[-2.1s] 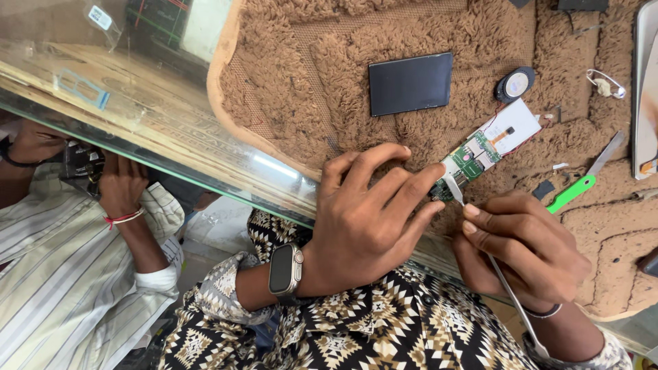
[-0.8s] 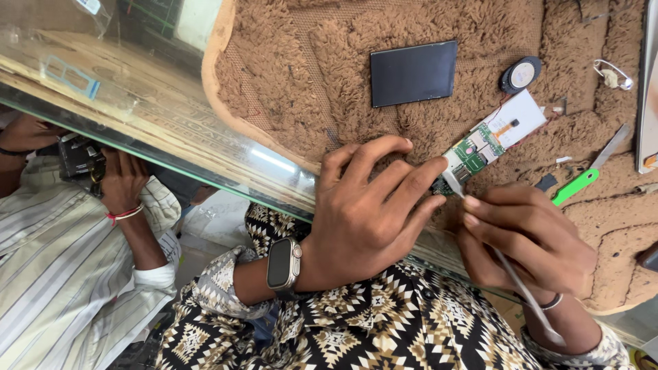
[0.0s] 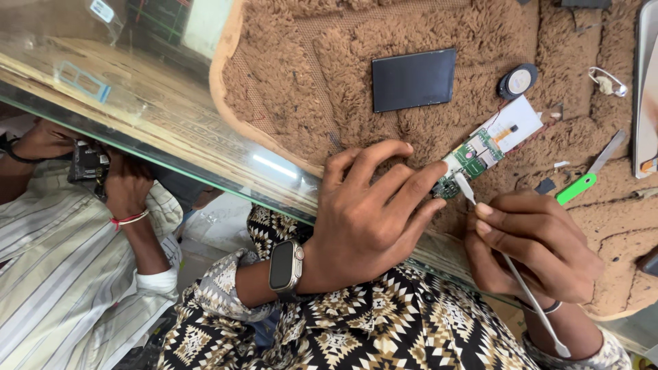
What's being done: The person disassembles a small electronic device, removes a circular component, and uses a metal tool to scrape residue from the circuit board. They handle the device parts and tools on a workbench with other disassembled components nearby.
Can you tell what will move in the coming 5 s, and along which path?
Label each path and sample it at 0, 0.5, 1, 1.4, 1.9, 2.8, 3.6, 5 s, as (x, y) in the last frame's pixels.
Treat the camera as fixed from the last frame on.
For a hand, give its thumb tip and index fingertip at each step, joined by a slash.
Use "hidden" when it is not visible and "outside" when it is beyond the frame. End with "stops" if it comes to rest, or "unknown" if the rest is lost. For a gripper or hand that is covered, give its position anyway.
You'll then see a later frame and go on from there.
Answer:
left hand: (438, 206)/(439, 163) (438, 205)/(439, 165) (438, 204)/(440, 163) (439, 205)/(442, 164) (439, 205)/(442, 161) (439, 206)/(442, 162) (438, 207)/(438, 147) (434, 205)/(437, 153)
right hand: (467, 213)/(479, 217) (463, 213)/(475, 215) (465, 213)/(478, 218) (464, 215)/(475, 216) (463, 217)/(475, 218) (464, 215)/(474, 217) (466, 213)/(471, 213) (460, 213)/(467, 212)

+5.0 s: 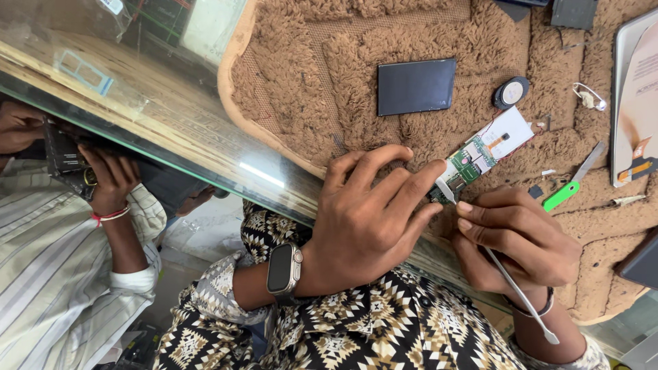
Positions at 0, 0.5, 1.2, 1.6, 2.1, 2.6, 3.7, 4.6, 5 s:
metal spatula scraping tool: (497, 262) (491, 259) (493, 265) (497, 263) (498, 263) (498, 262) (521, 252) (531, 252) (525, 249)
left hand: (434, 210)/(439, 159) (434, 209)/(439, 161) (435, 209)/(441, 162) (436, 210)/(441, 164) (436, 210)/(442, 164) (435, 210)/(443, 164) (440, 226)/(441, 200) (449, 223)/(445, 201) (449, 222)/(445, 198)
right hand: (457, 218)/(464, 217) (457, 217)/(464, 216) (456, 218)/(465, 219) (460, 219)/(468, 219) (458, 218)/(468, 218) (459, 217)/(468, 218) (472, 202)/(491, 204) (476, 202)/(494, 207) (477, 208)/(493, 207)

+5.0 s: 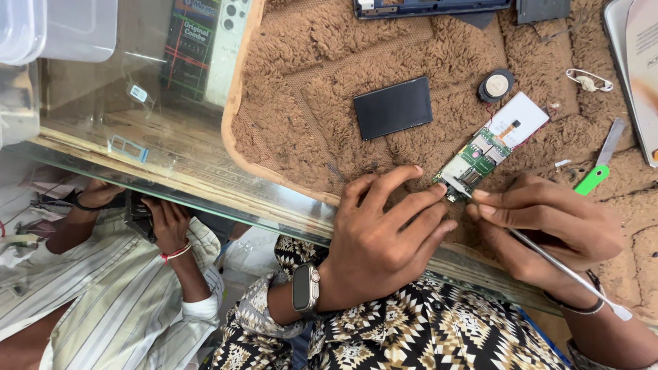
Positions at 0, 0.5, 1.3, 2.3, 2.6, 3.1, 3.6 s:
metal spatula scraping tool: (535, 247) (544, 244) (558, 254) (530, 245) (523, 244) (520, 248) (551, 246)
left hand: (447, 228)/(440, 206) (450, 226)/(444, 207) (458, 232)/(459, 196) (447, 221)/(466, 193) (448, 221)/(468, 192) (436, 226)/(470, 194) (428, 233)/(466, 198)
right hand: (481, 210)/(494, 207) (483, 207)/(494, 200) (498, 203)/(516, 205) (489, 198)/(501, 193) (486, 203)/(497, 193) (484, 198)/(496, 195) (497, 196)/(510, 195)

